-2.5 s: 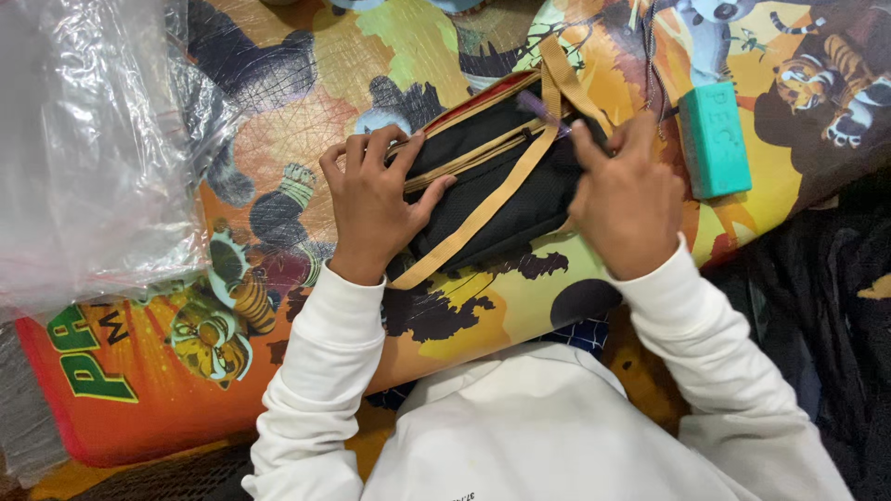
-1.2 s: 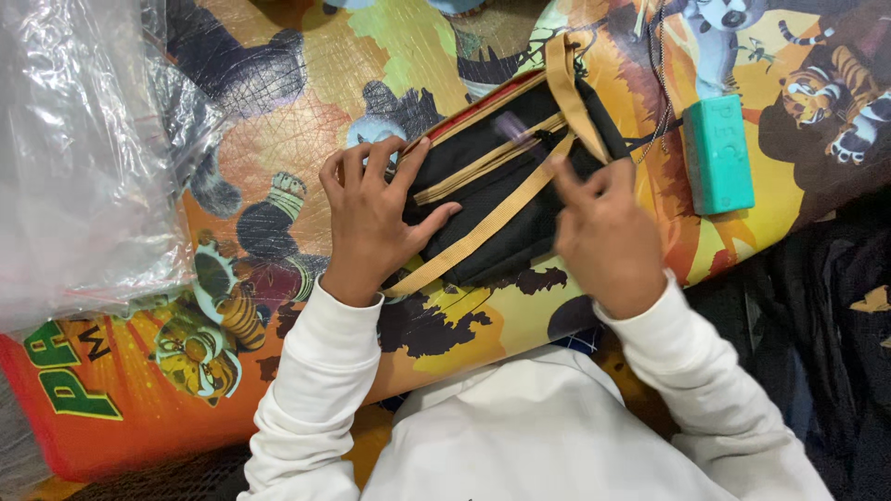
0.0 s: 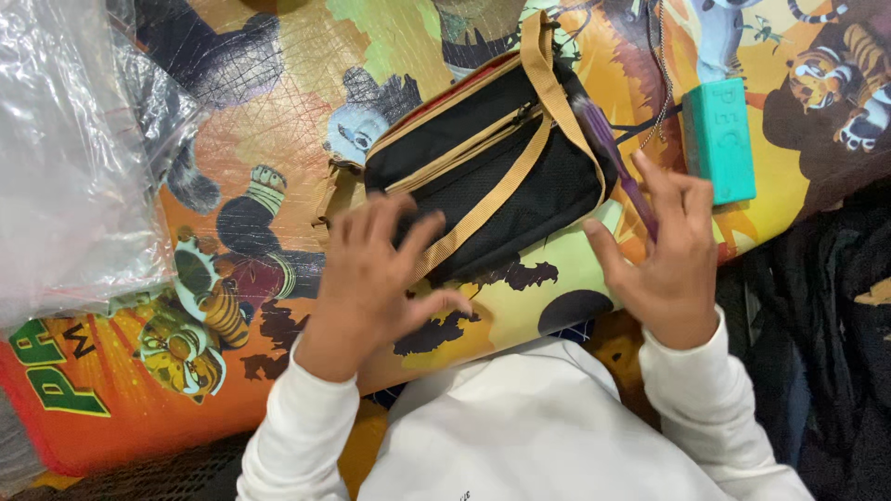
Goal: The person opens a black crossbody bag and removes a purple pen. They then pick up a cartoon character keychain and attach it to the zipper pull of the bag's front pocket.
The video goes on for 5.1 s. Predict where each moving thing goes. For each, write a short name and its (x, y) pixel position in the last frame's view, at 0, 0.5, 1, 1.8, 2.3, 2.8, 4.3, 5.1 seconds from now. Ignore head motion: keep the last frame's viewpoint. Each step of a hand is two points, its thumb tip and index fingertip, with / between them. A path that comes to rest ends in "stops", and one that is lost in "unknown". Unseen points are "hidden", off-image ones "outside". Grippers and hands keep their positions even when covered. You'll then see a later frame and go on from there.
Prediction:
black crossbody bag with tan strap: (484, 167) (514, 152) (511, 185) (498, 201) (503, 187) (507, 189) (508, 179) (528, 141)
purple toothbrush: (622, 174) (520, 179) (559, 140) (532, 185) (505, 145) (496, 154) (559, 121) (522, 133)
left hand: (477, 307)/(438, 218) (483, 263)/(478, 231) (426, 298)/(429, 248) (477, 228)/(481, 168) (473, 177)/(452, 184) (445, 148)/(432, 87) (428, 114)/(421, 121) (417, 150)/(391, 77)
right hand: (588, 223)/(641, 153) (485, 255)/(476, 224) (566, 166)/(544, 181) (569, 230)/(543, 189) (547, 186)/(512, 149) (543, 185)/(508, 152) (590, 169)/(563, 125) (558, 182)/(527, 137)

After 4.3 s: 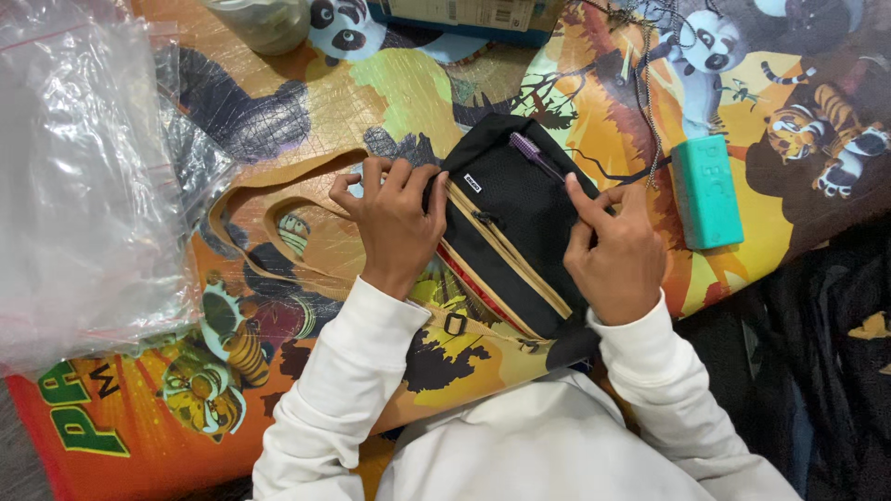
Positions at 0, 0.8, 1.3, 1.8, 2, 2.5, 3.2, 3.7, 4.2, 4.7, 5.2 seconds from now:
black crossbody bag with tan strap: (515, 227) (533, 192) (523, 201) (522, 217) (519, 216) (521, 214) (513, 215) (502, 216) (493, 216) (480, 217) (457, 231)
purple toothbrush: (560, 175) (527, 186) (579, 162) (542, 190) (570, 172) (585, 178) (609, 189) (522, 255) (589, 195) (535, 263) (571, 234)
left hand: (441, 171)/(436, 177) (431, 202)/(410, 141) (460, 201)/(442, 180) (441, 189)/(416, 230) (442, 189)/(419, 228) (449, 188)/(432, 171) (433, 192)/(418, 170) (423, 182)/(413, 160) (417, 181)/(411, 155) (407, 182)/(410, 153) (387, 180)/(400, 168)
right hand: (590, 217)/(564, 179) (561, 229)/(532, 190) (600, 217)/(583, 169) (575, 237)/(546, 198) (595, 223)/(575, 178) (613, 235)/(588, 186) (645, 230)/(623, 198) (576, 278)/(528, 258) (632, 254)/(594, 193) (595, 284)/(539, 262) (641, 270)/(577, 234)

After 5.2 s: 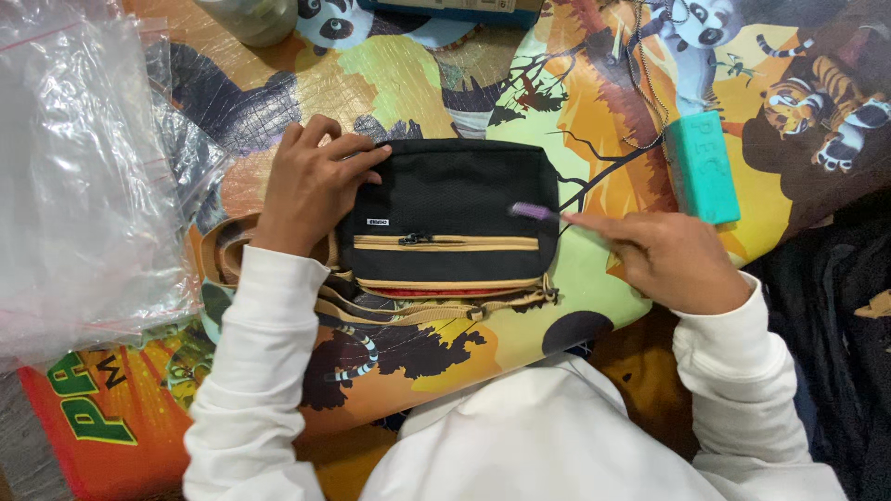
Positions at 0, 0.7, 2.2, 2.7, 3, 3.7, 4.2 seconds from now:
black crossbody bag with tan strap: (448, 217) (398, 183) (419, 216) (381, 187) (395, 185) (397, 195) (389, 208)
purple toothbrush: (562, 217) (566, 209) (481, 205) (589, 223) (464, 207) (500, 179) (507, 158)
left hand: (377, 168)/(388, 155) (500, 228)/(479, 205) (399, 260)/(403, 247) (289, 223)/(286, 191) (346, 226)/(322, 212) (331, 229)/(317, 219) (285, 234)/(279, 191)
right hand: (634, 251)/(569, 216) (603, 237)/(572, 211) (516, 237)/(490, 198) (592, 244)/(603, 210) (509, 235)/(474, 210) (532, 198)/(508, 172) (482, 214)/(479, 177)

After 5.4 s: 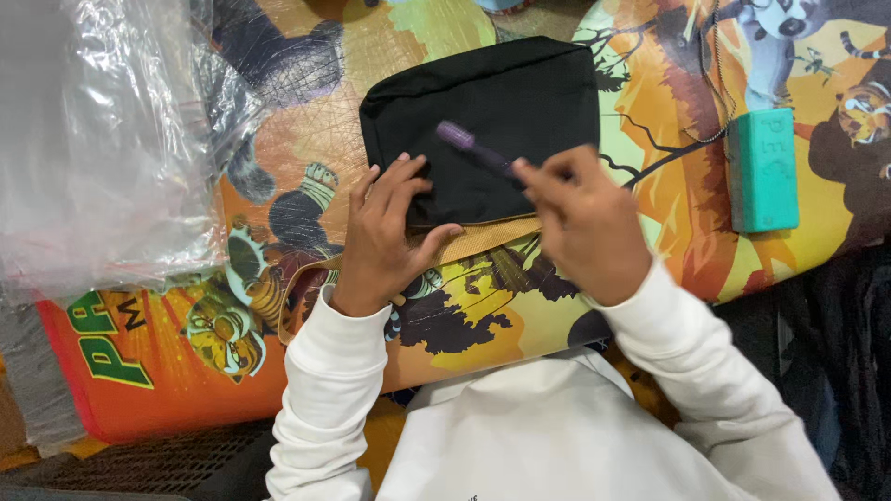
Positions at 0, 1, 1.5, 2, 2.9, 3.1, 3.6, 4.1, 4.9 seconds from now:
black crossbody bag with tan strap: (482, 134) (477, 128) (482, 127) (474, 123) (486, 131) (502, 137) (519, 199) (477, 160) (478, 148)
purple toothbrush: (504, 166) (554, 182) (550, 201) (493, 154) (597, 149) (561, 174) (640, 80) (489, 150) (513, 146)
left hand: (463, 224)/(431, 187) (446, 222)/(417, 210) (449, 224)/(418, 213) (442, 212)/(418, 213) (431, 196)/(418, 194) (455, 200)/(432, 196) (408, 202)/(362, 160) (383, 139)/(361, 123) (383, 171)/(379, 133)
right hand: (539, 190)/(513, 171) (585, 191)/(567, 201) (585, 217)/(562, 200) (529, 169)/(504, 167) (561, 211)/(610, 130) (547, 207)/(564, 162) (588, 164)/(622, 122) (535, 176)/(516, 131) (564, 187)/(519, 153)

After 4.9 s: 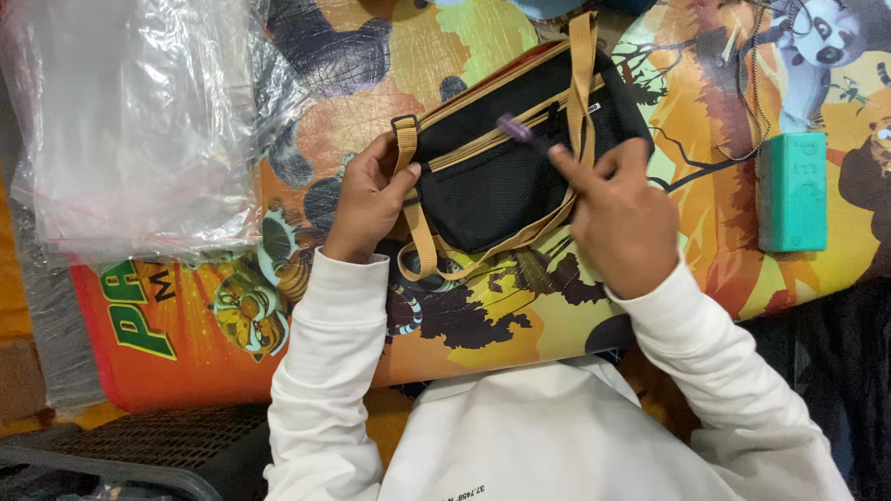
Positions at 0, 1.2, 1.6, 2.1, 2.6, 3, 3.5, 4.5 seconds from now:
black crossbody bag with tan strap: (515, 150) (540, 150) (540, 150) (546, 129) (512, 134) (504, 135) (515, 162) (512, 205)
purple toothbrush: (550, 150) (672, 138) (668, 158) stops
left hand: (419, 166)/(419, 129) (509, 269)/(491, 190) (465, 247)/(478, 233) (342, 42)/(333, 33) (429, 34)/outside (429, 130)/(399, 91) (428, 164)/(339, 96) (420, 194)/(389, 161)
right hand: (598, 194)/(557, 157) (699, 215)/(704, 134) (651, 251)/(652, 202) (674, 439)/(709, 414) (560, 78)/(549, 37) (534, 91)/(564, 34) (558, 122)/(605, 97) (574, 144)/(601, 135)

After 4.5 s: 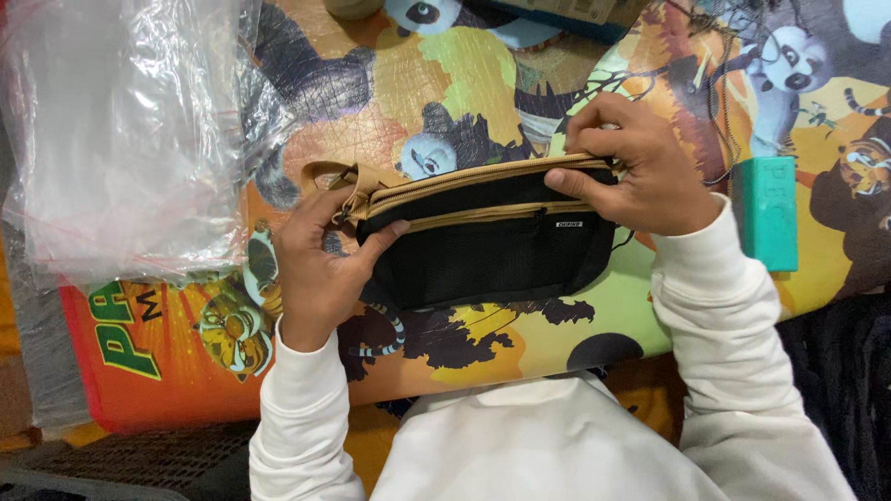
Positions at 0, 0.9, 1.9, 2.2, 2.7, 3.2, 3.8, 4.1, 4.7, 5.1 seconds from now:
black crossbody bag with tan strap: (487, 234) (493, 137) (483, 196) (474, 193) (474, 194) (476, 192) (474, 192) (480, 218) stops
left hand: (399, 222)/(368, 191) (395, 181)/(392, 155) (457, 164)/(434, 138) (454, 169)/(436, 179) (472, 175)/(457, 135) (484, 178)/(486, 163) (488, 195)/(460, 164) (460, 143)/(426, 186) (475, 137)/(447, 169) (442, 219)/(435, 202)
right hand: (547, 175)/(573, 165) (635, 77)/(616, 39) (525, 131)/(532, 134) (473, 200)/(480, 161) (476, 181)/(503, 139) (476, 175)/(502, 140) (476, 199)/(496, 157) (464, 194)/(497, 187) (461, 224)/(492, 171) (479, 220)/(510, 177)

